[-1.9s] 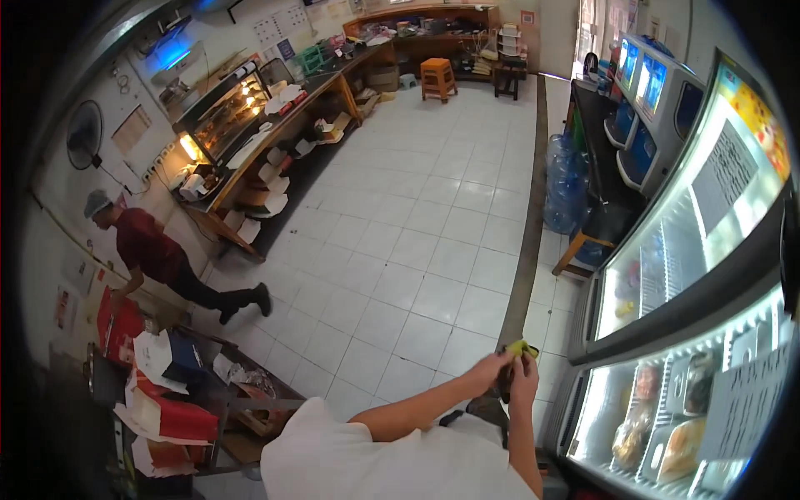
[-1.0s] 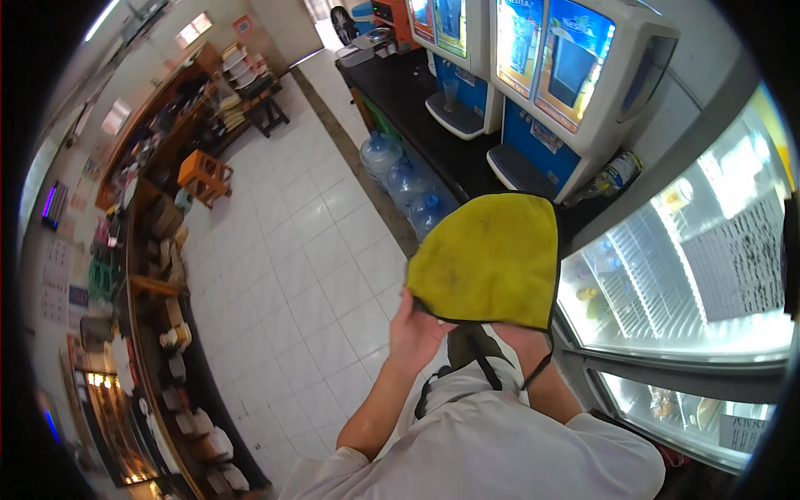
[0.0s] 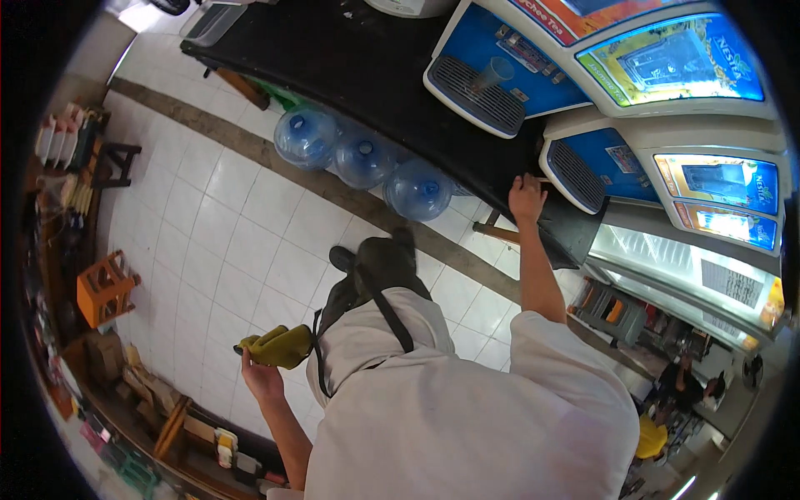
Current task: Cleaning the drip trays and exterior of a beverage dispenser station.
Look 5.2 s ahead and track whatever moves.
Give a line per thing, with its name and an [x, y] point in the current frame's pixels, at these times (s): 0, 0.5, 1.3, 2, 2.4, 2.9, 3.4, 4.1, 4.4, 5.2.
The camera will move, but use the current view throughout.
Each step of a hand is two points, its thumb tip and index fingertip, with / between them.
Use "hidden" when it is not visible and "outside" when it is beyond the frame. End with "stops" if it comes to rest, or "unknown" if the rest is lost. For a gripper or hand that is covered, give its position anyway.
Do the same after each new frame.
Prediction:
yellow cleaning cloth with dark backing: [278, 346] [196, 230] [116, 209] [157, 149] [155, 146] [149, 93] outside hidden hidden hidden
small white stick: [542, 180] [505, 165] [343, 225] hidden hidden hidden hidden outside outside hidden
left hand: [242, 349]/[249, 336] [160, 248]/[172, 238] [107, 214]/[113, 211] [124, 164]/[131, 162] [140, 145]/[151, 142] [134, 88]/[139, 92] outside unknown
right hand: [518, 182]/[529, 175] [468, 180]/[477, 163] [347, 228]/[345, 233] [315, 127]/[313, 127] [247, 135]/[251, 139] unknown

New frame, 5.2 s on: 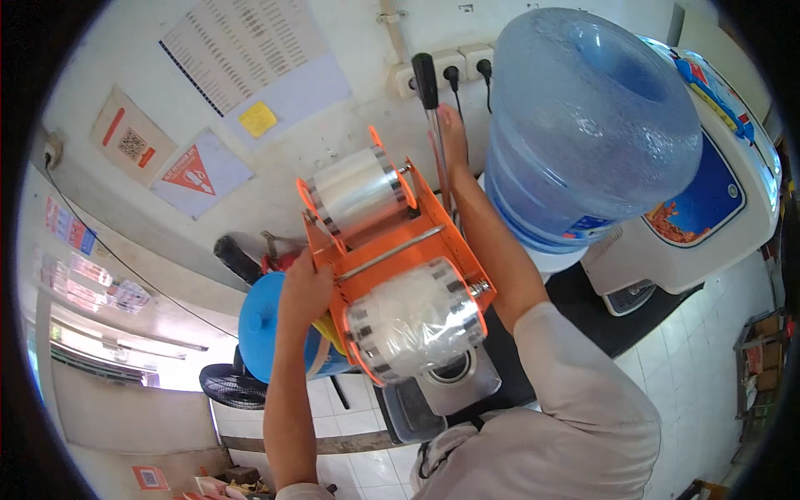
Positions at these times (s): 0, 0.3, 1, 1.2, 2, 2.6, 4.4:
orange cup sealing machine: [400, 275] [389, 280] [400, 277] [403, 275] [398, 278] [400, 274] [366, 280]
left hand: [322, 264]/[321, 252] [319, 266]/[320, 257] [324, 266]/[322, 261] [324, 265]/[322, 261] [323, 265]/[320, 258] [320, 260]/[317, 252] [299, 267]/[295, 267]
right hand: [431, 116]/[437, 106] [408, 89]/[420, 84] [440, 78]/[455, 77] [447, 80]/[460, 78] [450, 177]/[444, 171] [535, 238]/[524, 200] [427, 165]/[432, 162]

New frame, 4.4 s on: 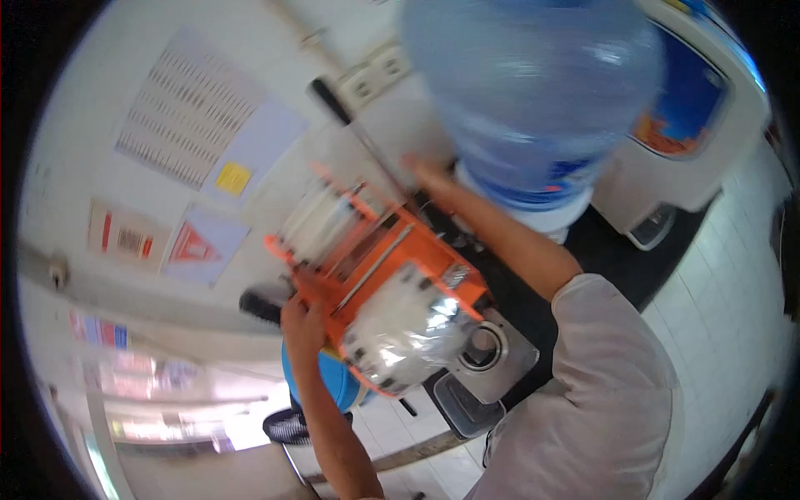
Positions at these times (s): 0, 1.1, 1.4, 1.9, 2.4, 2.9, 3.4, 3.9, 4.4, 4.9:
yellow cleaning cloth with dark backing: hidden [475, 220] [404, 239] [437, 247] [471, 220] [496, 196] [261, 398] [392, 493] [447, 361] [431, 391]
orange cup sealing machine: [381, 294] [425, 307] [425, 307] [425, 307] [425, 307] [425, 307] [425, 307] [408, 280] [403, 282] [395, 291]
white water dispenser with blue bottle: [528, 112] [496, 109] [475, 125] [445, 139] [468, 134] [554, 134] [533, 147] stops
left hand: [315, 301]/[312, 301] [508, 142]/[442, 20] [420, 203]/[327, 66] [426, 237]/[301, 99] [474, 211]/[347, 64] [583, 118]/[492, 13] [111, 333]/[50, 292] [377, 453]/[370, 446] [438, 349]/[396, 335] [417, 362]/[404, 360]
right hand: [411, 159]/[416, 154] [591, 116]/[593, 84] [556, 67]/[549, 52] [443, 36]/[448, 38] [493, 47]/[498, 41] [585, 349]/[581, 348] [571, 353]/[561, 344] [497, 338]/[490, 323] [502, 316]/[505, 288] [485, 312]/[481, 285]

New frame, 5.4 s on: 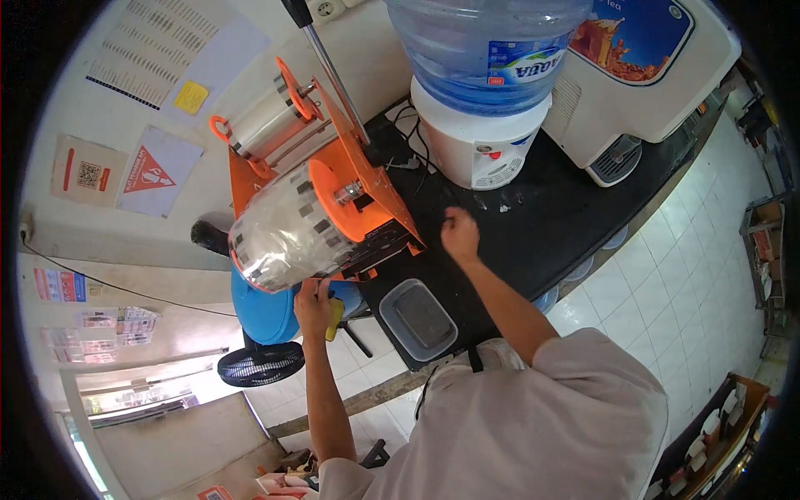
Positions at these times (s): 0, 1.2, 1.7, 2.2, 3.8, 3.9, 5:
yellow cleaning cloth with dark backing: [332, 316] [358, 404] [353, 404] [348, 404] [566, 293] [575, 289] [527, 158]
left hand: [328, 283]/[320, 278] [358, 388]/[356, 380] unknown
right hand: [452, 220]/[450, 211] [544, 333]/[543, 329] [502, 329]/[499, 331] [490, 302]/[483, 303] [603, 284]/[581, 271] [611, 276]/[588, 261] [519, 144]/[521, 145]

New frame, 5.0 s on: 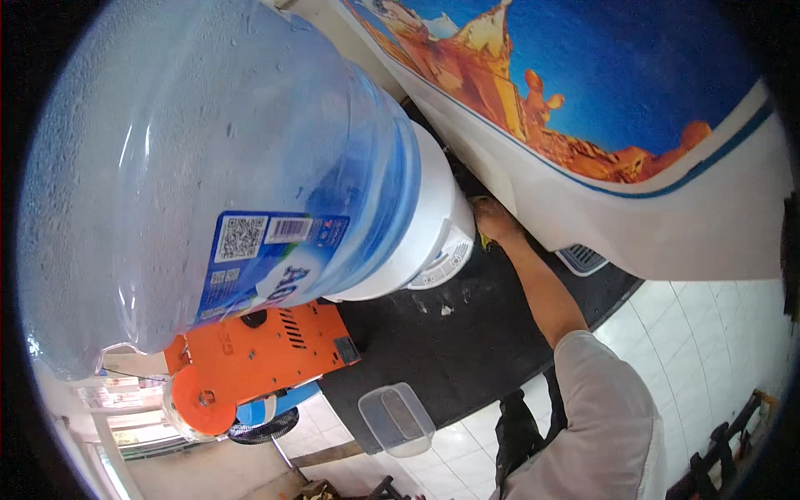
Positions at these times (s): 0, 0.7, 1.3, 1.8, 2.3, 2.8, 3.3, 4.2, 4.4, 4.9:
yellow cleaning cloth with dark backing: [482, 227] [479, 296] [452, 317] [460, 300] [390, 378] hidden hidden [408, 385] stops
left hand: [405, 495]/[380, 487] [384, 435]/[383, 429] [415, 477]/[399, 472] [432, 479]/[416, 475] [362, 378]/[379, 363] [389, 394]/[403, 374] [402, 379]/[408, 363] [402, 382]/[411, 369] [400, 380]/[408, 367] [378, 375]/[388, 374]
right hand: [470, 212]/[476, 210] [455, 313]/[460, 302] [442, 328]/[432, 314] [434, 308]/[431, 295] [391, 381]/[386, 368] [392, 390]/[398, 383] [396, 385]/[405, 383] [395, 378]/[404, 377] [389, 393]/[390, 381] [371, 395]/[376, 384]

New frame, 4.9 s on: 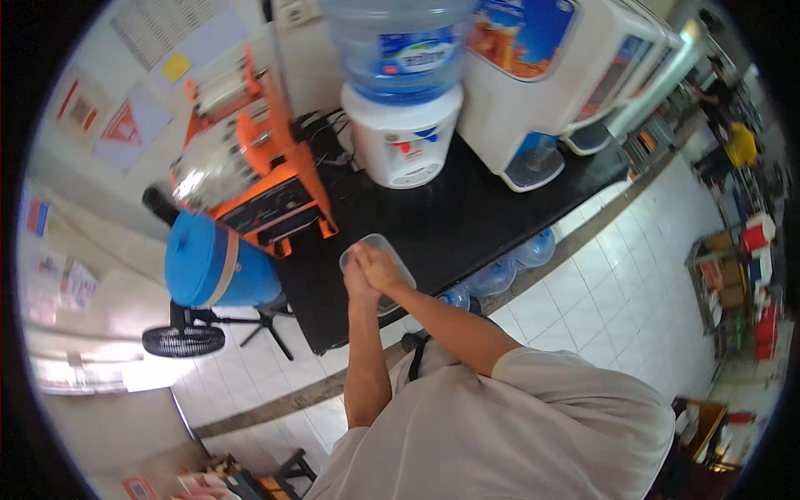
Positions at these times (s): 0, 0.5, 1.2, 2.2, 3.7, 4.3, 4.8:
yellow cleaning cloth with dark backing: [378, 274] [382, 276] [382, 278] [385, 279] [477, 218] [490, 163] hidden
clear plastic cup: [535, 162] [535, 162] [446, 212] [279, 69] hidden hidden hidden
left hand: [352, 251]/[364, 248] [381, 268]/[374, 264] [392, 284]/[388, 279] [397, 284]/[393, 278] [379, 258]/[372, 252] [368, 303]/[348, 296] [398, 297]/[381, 282]
right hand: [356, 249]/[354, 252] [452, 209]/[452, 205] [460, 225]/[460, 206] [265, 89]/[274, 62] [481, 215]/[482, 209] [498, 186]/[503, 172] [450, 159]/[452, 145]

